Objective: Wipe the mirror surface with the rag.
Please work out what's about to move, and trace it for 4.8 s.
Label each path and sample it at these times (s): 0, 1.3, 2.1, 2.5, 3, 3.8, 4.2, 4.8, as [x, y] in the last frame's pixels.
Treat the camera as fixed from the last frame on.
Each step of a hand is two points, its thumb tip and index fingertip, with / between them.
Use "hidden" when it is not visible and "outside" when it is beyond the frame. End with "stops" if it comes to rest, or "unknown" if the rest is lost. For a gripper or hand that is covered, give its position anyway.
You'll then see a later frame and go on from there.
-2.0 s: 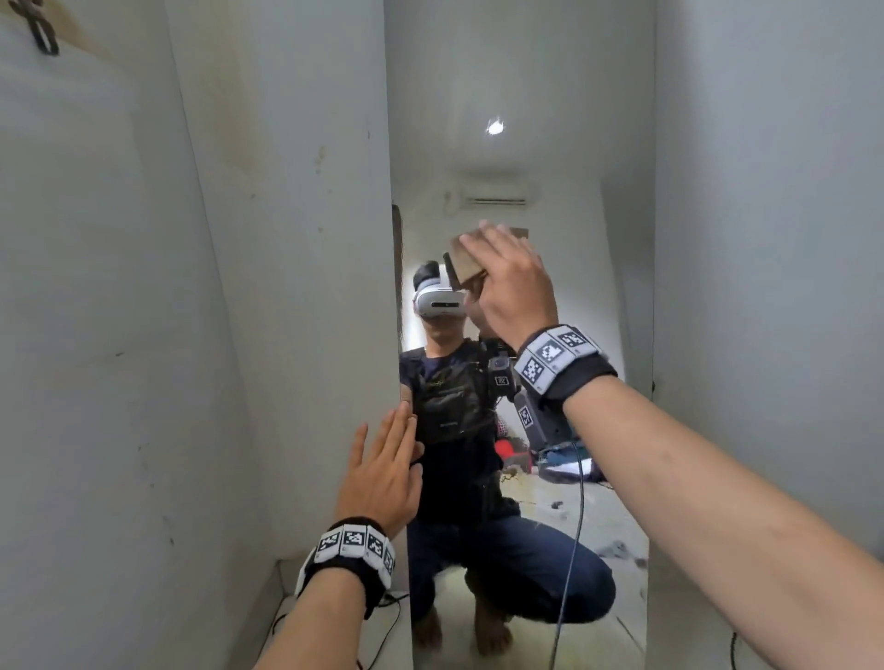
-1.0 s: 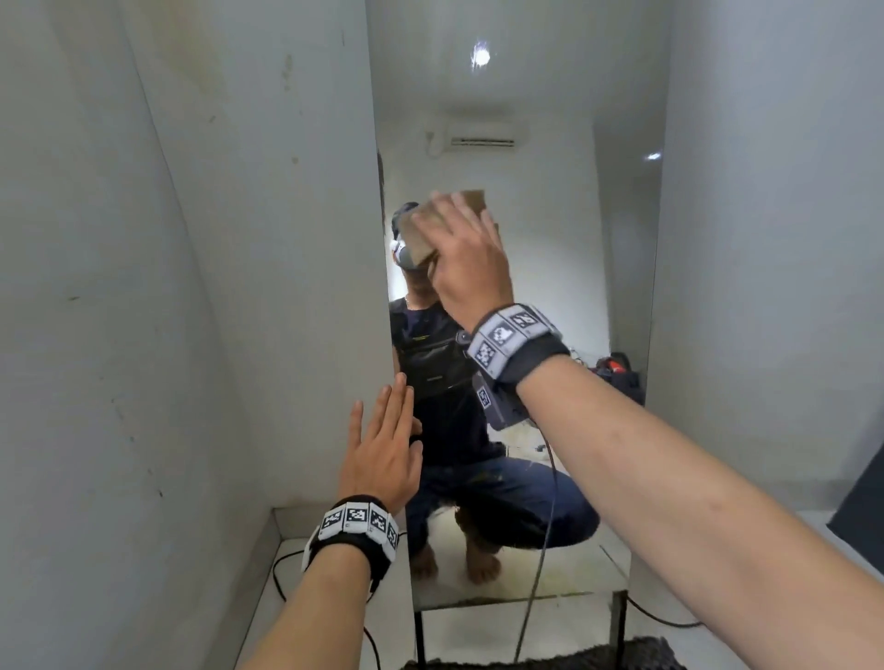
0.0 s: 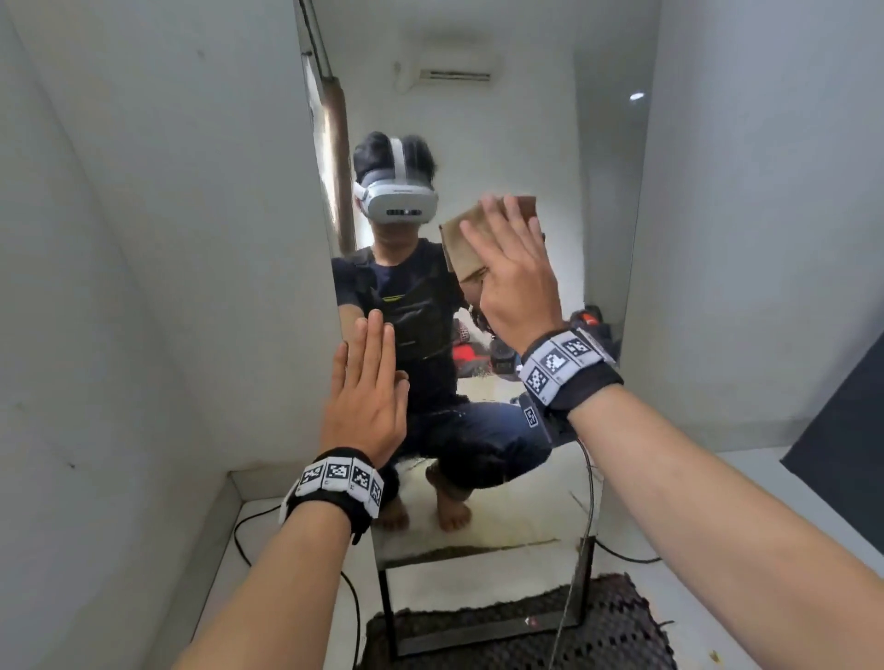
brown rag: [471, 244] [411, 368] [411, 601] [464, 453] [466, 587] [460, 546] [436, 562] [425, 574]
left hand: [400, 381]/[382, 329] [365, 417]/[382, 360] [391, 437]/[386, 385] [403, 451]/[397, 398] stops
right hand: [499, 262]/[472, 215] [439, 388]/[409, 349] [424, 632]/[397, 609] [486, 471]/[466, 437] [488, 607]/[464, 567] [453, 578]/[472, 531] [448, 567]/[449, 522] [439, 614]/[416, 564]

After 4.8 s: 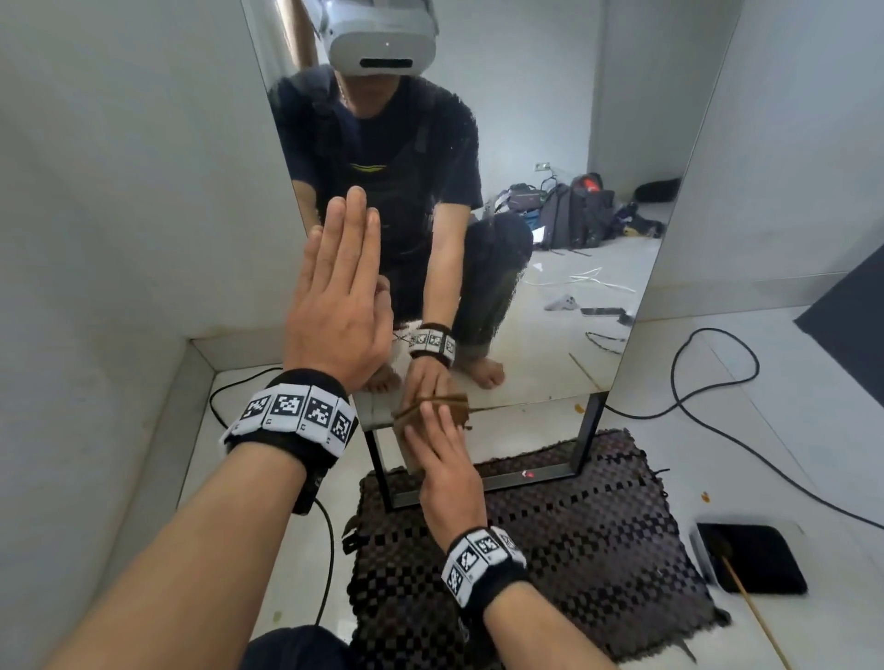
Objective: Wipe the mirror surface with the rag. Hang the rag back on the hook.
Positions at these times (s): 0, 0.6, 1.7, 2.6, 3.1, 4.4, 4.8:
brown rag: [418, 434] [612, 272] [370, 463] outside hidden hidden hidden
left hand: [379, 284]/[365, 211] [386, 284]/[364, 209] [382, 294]/[370, 215] outside unknown
right hand: [436, 472]/[408, 425] [640, 312]/[620, 252] [378, 447]/[351, 430] outside unknown

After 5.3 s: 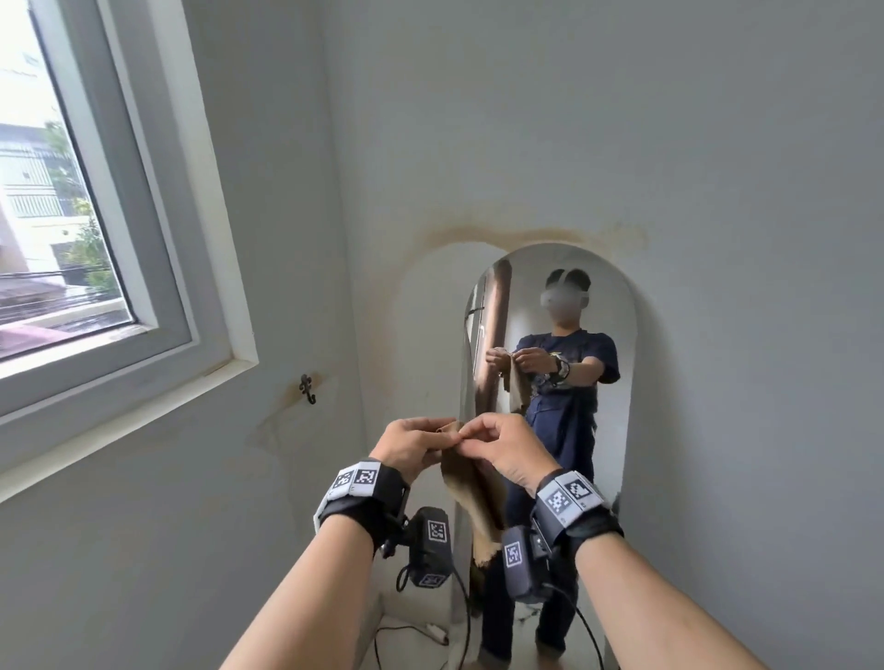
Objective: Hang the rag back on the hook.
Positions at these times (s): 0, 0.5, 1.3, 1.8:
brown rag: [474, 495] [349, 441] [326, 406] [321, 410]
left hand: [458, 441]/[458, 428] [354, 402]/[354, 390] [293, 392]/[298, 390] [301, 403]/[304, 409]
right hand: [457, 449]/[458, 439] [349, 418]/[357, 412] [317, 382]/[315, 383] [313, 397]/[313, 396]

